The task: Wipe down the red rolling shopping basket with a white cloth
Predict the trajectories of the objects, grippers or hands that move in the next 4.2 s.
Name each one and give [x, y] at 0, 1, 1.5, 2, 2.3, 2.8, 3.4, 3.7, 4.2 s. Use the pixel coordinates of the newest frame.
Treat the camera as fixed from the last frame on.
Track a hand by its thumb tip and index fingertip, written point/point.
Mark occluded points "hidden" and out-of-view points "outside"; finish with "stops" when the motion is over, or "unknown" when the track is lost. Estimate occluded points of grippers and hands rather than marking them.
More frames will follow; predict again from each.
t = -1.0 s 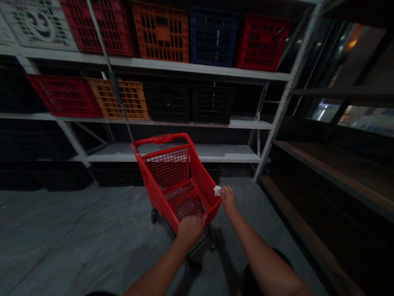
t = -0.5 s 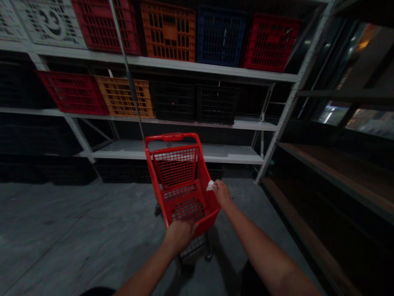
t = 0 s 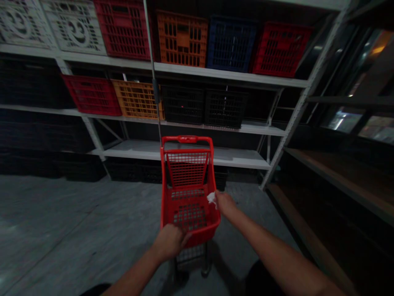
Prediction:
red rolling shopping basket: [189, 196] [185, 196] [185, 195] [185, 195] [184, 200] [185, 200] [180, 196] stops
white cloth: [212, 198] [209, 189] [207, 209] [204, 215] [210, 185] [204, 206] [191, 202] [201, 186] [217, 177]
left hand: [191, 233]/[183, 238] [205, 226]/[196, 231] [207, 230]/[196, 232] [202, 230]/[191, 236] [196, 241]/[186, 243] [192, 251]/[180, 244] [190, 217]/[185, 216] [179, 218]/[176, 221] [163, 219]/[159, 221]
right hand: [216, 198]/[214, 196] [211, 188]/[212, 187] [208, 210]/[206, 208] [205, 212]/[202, 214] [210, 187]/[208, 189] [205, 207]/[202, 210] [194, 204]/[192, 206] [203, 186]/[200, 187] [220, 175]/[219, 177]

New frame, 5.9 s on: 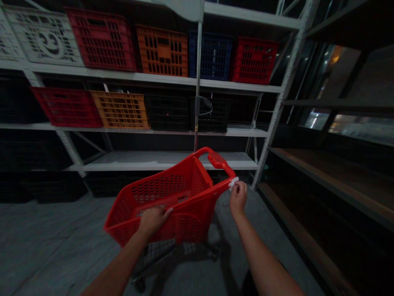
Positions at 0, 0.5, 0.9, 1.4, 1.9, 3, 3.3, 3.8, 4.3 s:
red rolling shopping basket: [172, 204] [166, 201] [165, 200] [167, 198] [168, 196] [166, 198] [163, 198] stops
white cloth: [233, 183] [204, 187] [203, 187] [220, 186] [216, 178] [216, 183] [202, 191] [196, 190] [207, 166]
left hand: [171, 209]/[164, 213] [198, 196]/[191, 197] [193, 198]/[187, 199] [186, 199]/[181, 200] [200, 191]/[199, 196] [190, 196]/[191, 203] [188, 201]/[188, 198] [203, 204]/[193, 205] [195, 206]/[186, 207]
right hand: [235, 188]/[231, 185] [209, 185]/[206, 187] [208, 186]/[205, 189] [222, 185]/[218, 186] [216, 180]/[213, 181] [219, 186]/[216, 184] [206, 191]/[201, 194] [199, 186]/[195, 191] [209, 168]/[208, 171]

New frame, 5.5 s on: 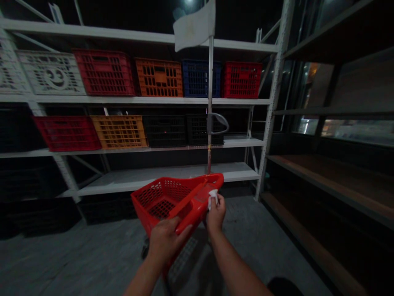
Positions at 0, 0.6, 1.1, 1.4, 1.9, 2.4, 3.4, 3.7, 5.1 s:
red rolling shopping basket: [175, 209] [175, 210] [172, 214] [169, 216] [167, 217] [171, 216] [172, 213] [174, 212] [173, 210]
white cloth: [212, 197] [218, 184] [201, 189] [201, 192] [193, 193] [188, 213] [204, 200] [213, 190] [204, 203]
left hand: [189, 225]/[182, 224] [181, 231]/[175, 225] [183, 219]/[169, 221] [176, 221]/[161, 223] [168, 221]/[155, 222] [168, 222]/[154, 222] [160, 220]/[148, 218] [159, 221]/[148, 216] [206, 209]/[202, 211]
right hand: [214, 199]/[214, 196] [219, 185]/[217, 182] [202, 188]/[202, 192] [202, 191]/[201, 195] [194, 193]/[194, 197] [191, 225]/[183, 227] [207, 200]/[204, 200] [216, 191]/[213, 192] [202, 203]/[203, 205]

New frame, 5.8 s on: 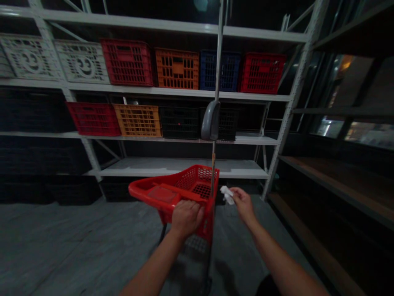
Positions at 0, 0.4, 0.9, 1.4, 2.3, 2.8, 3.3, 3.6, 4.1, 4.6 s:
red rolling shopping basket: [186, 197] [198, 197] [210, 199] [205, 205] [200, 210] [198, 211] [200, 211] [200, 212] [201, 215] [204, 213]
white cloth: [227, 195] [217, 199] [205, 205] [212, 199] [177, 185] [173, 189] [176, 176] [174, 179] [182, 210] [213, 212]
left hand: [203, 209]/[199, 213] [196, 207]/[195, 210] [193, 204]/[189, 207] [188, 207]/[174, 213] [169, 213]/[157, 218] [170, 217]/[158, 222] [170, 218]/[158, 225] [171, 216]/[158, 223] [172, 213]/[159, 217] [174, 210]/[159, 213]
right hand: [228, 194]/[225, 191] [220, 205]/[214, 197] [211, 206]/[202, 200] [215, 199]/[208, 196] [176, 189]/[176, 189] [174, 189]/[174, 191] [177, 179]/[176, 180] [176, 187]/[172, 187] [181, 209]/[177, 211] [214, 215]/[208, 214]

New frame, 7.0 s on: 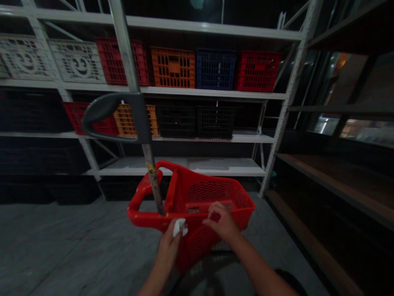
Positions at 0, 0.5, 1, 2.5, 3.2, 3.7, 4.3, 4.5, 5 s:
white cloth: [180, 227] [184, 229] [195, 249] [193, 244] [205, 259] [201, 250] [195, 238] [190, 235] [198, 261]
left hand: [184, 228]/[185, 219] [187, 234]/[189, 222] [197, 236]/[197, 232] [188, 230]/[182, 242] [197, 241]/[188, 257] [192, 242]/[192, 239] [182, 228]/[187, 232] [190, 229]/[195, 231] [189, 241]/[190, 234]
right hand: [205, 219]/[207, 219] [209, 183]/[211, 187] [206, 184]/[207, 188] [207, 242]/[209, 222] [215, 212]/[211, 226] [206, 226]/[211, 228] [213, 219]/[213, 216] [197, 238]/[194, 232] [210, 249]/[204, 258]

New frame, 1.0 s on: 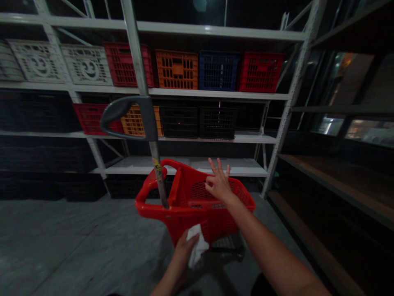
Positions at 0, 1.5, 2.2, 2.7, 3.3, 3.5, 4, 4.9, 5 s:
white cloth: [197, 244] [195, 239] [207, 254] [203, 246] [198, 234] [193, 231] [200, 255] [172, 204] [169, 209]
left hand: [200, 233]/[199, 228] [191, 226]/[185, 237] [200, 237]/[191, 252] [194, 238]/[194, 235] [185, 224]/[190, 229] [192, 225]/[198, 227] [192, 236]/[193, 231] [163, 207]/[157, 199] [165, 202]/[158, 203]
right hand: [208, 183]/[209, 187] [209, 237]/[211, 219] [217, 210]/[212, 223] [208, 223]/[212, 225] [215, 216]/[215, 214] [199, 234]/[196, 228] [212, 245]/[206, 253] [181, 209]/[172, 206] [180, 212]/[170, 209]

